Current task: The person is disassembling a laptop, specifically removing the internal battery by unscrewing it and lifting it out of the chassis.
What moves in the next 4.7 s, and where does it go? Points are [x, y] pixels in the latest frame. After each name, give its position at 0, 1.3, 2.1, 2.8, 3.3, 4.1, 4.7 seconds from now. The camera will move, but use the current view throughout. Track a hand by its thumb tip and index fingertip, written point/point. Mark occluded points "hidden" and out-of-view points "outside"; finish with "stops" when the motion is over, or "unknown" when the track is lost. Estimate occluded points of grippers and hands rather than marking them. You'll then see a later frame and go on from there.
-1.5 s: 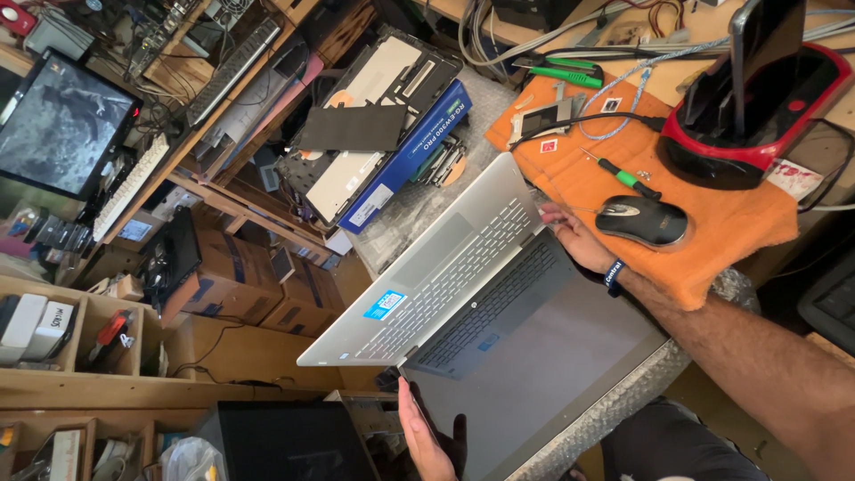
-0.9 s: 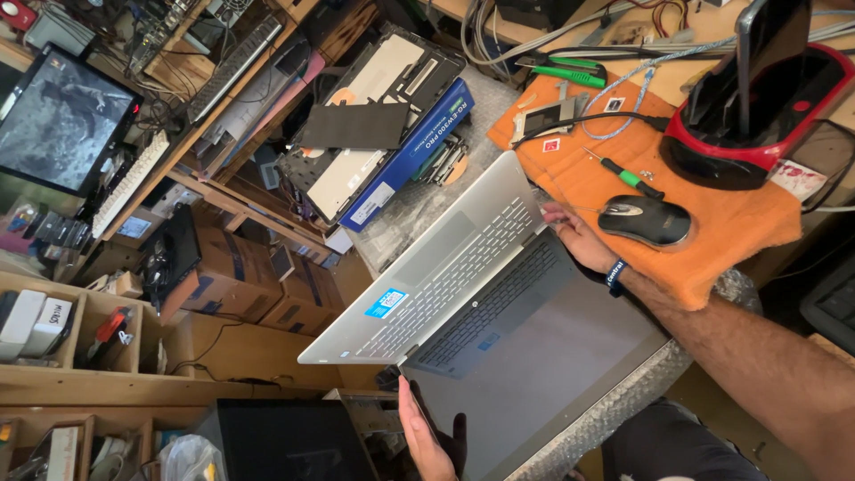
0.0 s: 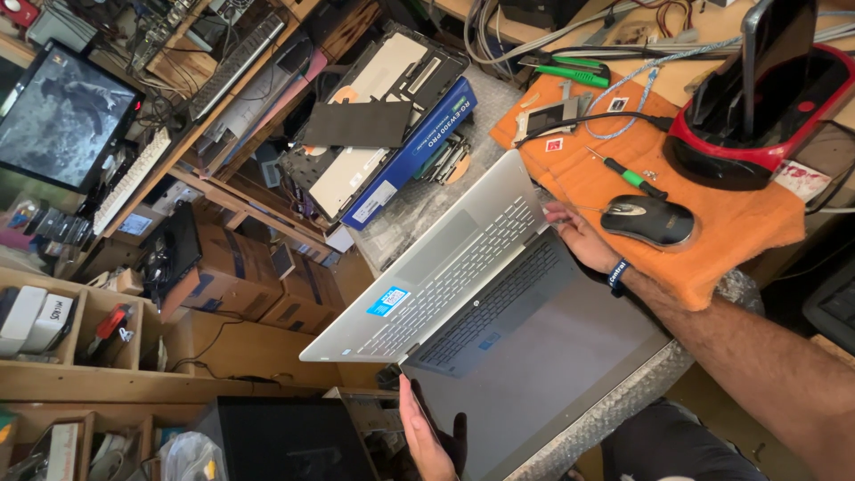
silver HP laptop: [481, 309] [479, 309] [482, 310] [484, 311] [485, 312] [458, 341] [455, 342]
black charger cable: [389, 378] hidden hidden hidden [421, 421] outside outside
left hand: [415, 407]/[403, 375] [385, 373]/[385, 365] [384, 362]/[394, 373] [390, 366]/[394, 379] [346, 388]/[363, 395] [255, 432]/[279, 421] [251, 429]/[278, 422]
right hand: [562, 225]/[546, 208] [560, 225]/[546, 209] [562, 225]/[548, 210] [564, 226]/[549, 209] [563, 228]/[551, 209] [526, 268]/[522, 223] [477, 231]/[489, 164]

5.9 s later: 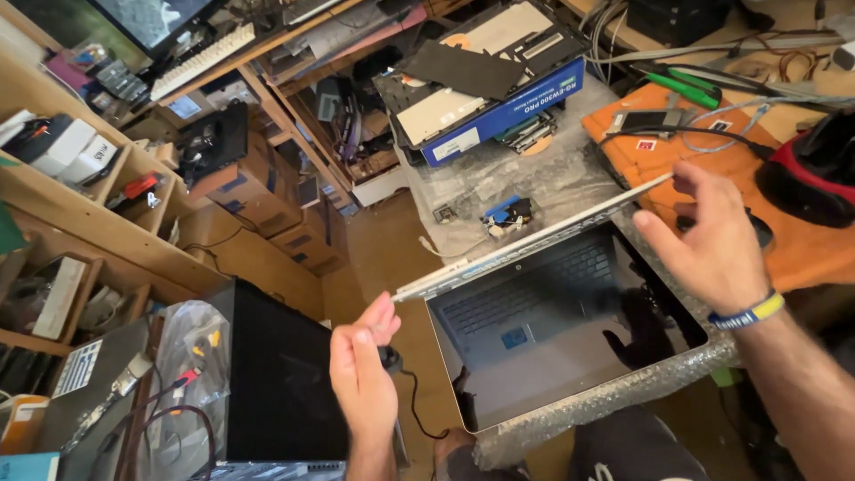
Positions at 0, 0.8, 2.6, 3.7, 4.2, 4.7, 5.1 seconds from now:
silver HP laptop: [541, 278] [558, 310] [515, 327] [459, 365] hidden hidden hidden
black charger cable: [414, 394] [436, 447] outside outside [209, 327] [196, 361] [159, 381]
left hand: [361, 331]/[380, 336] [420, 428]/[430, 442] [438, 443]/[439, 439] outside unknown
right hand: [641, 218]/[678, 164] [681, 334]/[718, 287] [604, 397]/[592, 346] [328, 340]/[340, 355] [241, 261]/[248, 270] [240, 268]/[247, 264] [218, 275]/[230, 269]

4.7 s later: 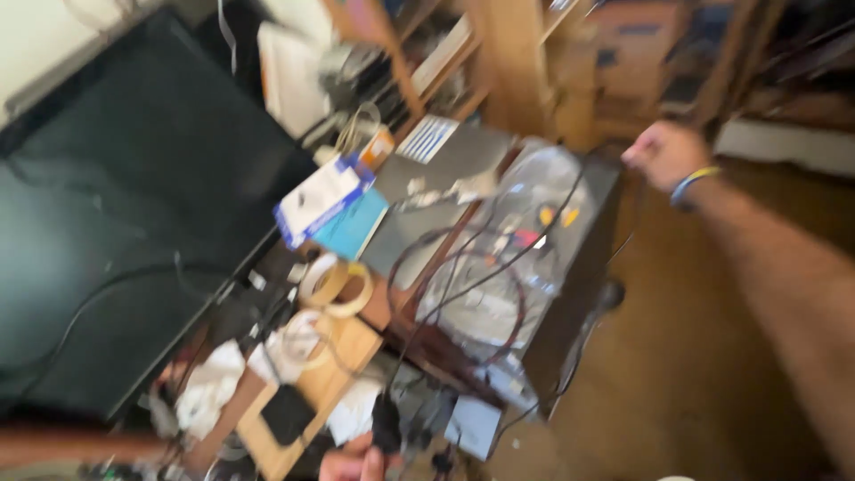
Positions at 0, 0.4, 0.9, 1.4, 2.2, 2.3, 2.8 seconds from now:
black charger cable: [541, 234] [497, 223] [512, 223] [483, 242] [491, 267] [491, 267] [473, 364]
left hand: [369, 454]/[375, 470] [349, 404]/[345, 423] [423, 406]/[402, 394] [426, 381]/[414, 382] [427, 387]/[417, 390] [425, 390]/[418, 391] [400, 434]/[404, 424]
right hand: [629, 151]/[637, 151] [601, 141]/[615, 143] [599, 157]/[605, 150] [573, 210]/[587, 202] [578, 308]/[596, 300] [579, 315]/[597, 306] [656, 357]/[666, 324]

